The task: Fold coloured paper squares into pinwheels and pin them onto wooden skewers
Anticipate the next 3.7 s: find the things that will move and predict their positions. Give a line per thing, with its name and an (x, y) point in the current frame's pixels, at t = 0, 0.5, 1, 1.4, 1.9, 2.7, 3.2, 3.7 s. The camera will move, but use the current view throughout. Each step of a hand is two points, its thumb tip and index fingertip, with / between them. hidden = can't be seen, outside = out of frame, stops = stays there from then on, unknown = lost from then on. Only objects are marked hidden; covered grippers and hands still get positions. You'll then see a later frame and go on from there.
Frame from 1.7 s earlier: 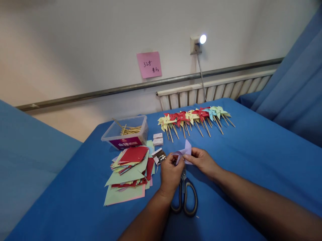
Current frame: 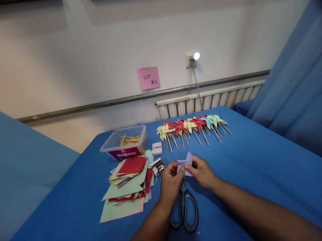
purple paper pinwheel: (185, 165) (185, 166) (186, 164) (189, 158) (179, 156) (180, 165) (184, 166) (183, 168)
left hand: (185, 168)/(182, 170) (184, 167)/(180, 168) (185, 167)/(181, 164) (185, 169)/(184, 162) (184, 169)/(180, 159) (180, 164)/(179, 166) (186, 168)/(182, 168) (185, 169)/(182, 168)
right hand: (184, 166)/(183, 164) (185, 167)/(183, 164) (186, 163)/(184, 162) (190, 160)/(191, 162) (185, 171)/(179, 162) (187, 164)/(187, 158) (185, 166)/(186, 161) (184, 169)/(185, 165)

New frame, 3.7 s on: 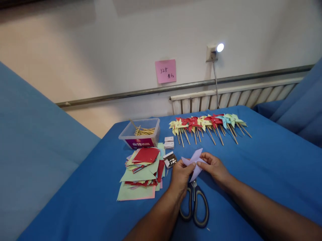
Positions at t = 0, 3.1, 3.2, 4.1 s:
purple paper pinwheel: (195, 163) (192, 158) (190, 154) (191, 148)
wooden skewer: hidden (205, 150) (207, 152) (200, 163)
left hand: (197, 164)/(194, 162) (193, 158)/(190, 157) (192, 154)/(189, 155) (194, 150)/(191, 151)
right hand: (197, 163)/(197, 159) (205, 144)/(201, 143) (206, 145)/(203, 146) (197, 154)/(197, 158)

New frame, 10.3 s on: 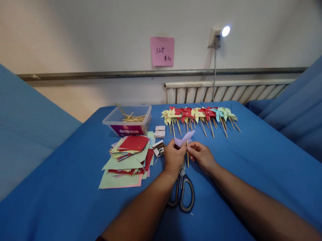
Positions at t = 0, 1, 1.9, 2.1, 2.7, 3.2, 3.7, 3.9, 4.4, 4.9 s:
purple paper pinwheel: (184, 140) (185, 140) (185, 140) (185, 140) (185, 140) (186, 140) (187, 140) (187, 140) (189, 138) (195, 140)
wooden skewer: (188, 154) (188, 154) (188, 151) (188, 151) (188, 150) (189, 150) (189, 148) (189, 148) (190, 146) (192, 152)
left hand: (186, 143)/(183, 146) (185, 143)/(182, 145) (185, 144)/(182, 140) (185, 144)/(182, 140) (185, 144)/(181, 140) (185, 144)/(182, 140) (186, 144)/(184, 141) (186, 145)/(183, 140) (187, 147)/(185, 140) (192, 150)/(191, 140)

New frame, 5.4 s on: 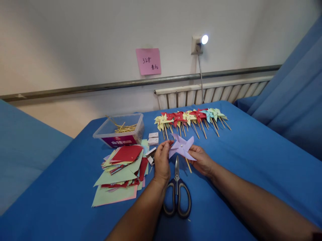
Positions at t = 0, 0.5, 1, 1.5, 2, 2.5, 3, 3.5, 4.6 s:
wooden skewer: (188, 163) (186, 160) (184, 162) (182, 164) (180, 163) (178, 164) (177, 163) (180, 168) (179, 168)
left hand: (167, 144)/(171, 142) (177, 148)/(176, 150) (176, 148)/(175, 148) (178, 148)/(176, 147) (177, 148)/(175, 149) (177, 148)/(175, 149) (175, 147)/(174, 148) (182, 151)/(181, 150) (184, 151)/(182, 153)
right hand: (184, 150)/(181, 150) (182, 152)/(182, 151) (182, 156)/(182, 151) (178, 159)/(180, 154) (179, 154)/(182, 153) (183, 150)/(183, 151) (185, 146)/(185, 151) (186, 149)/(185, 149) (186, 149)/(182, 142)

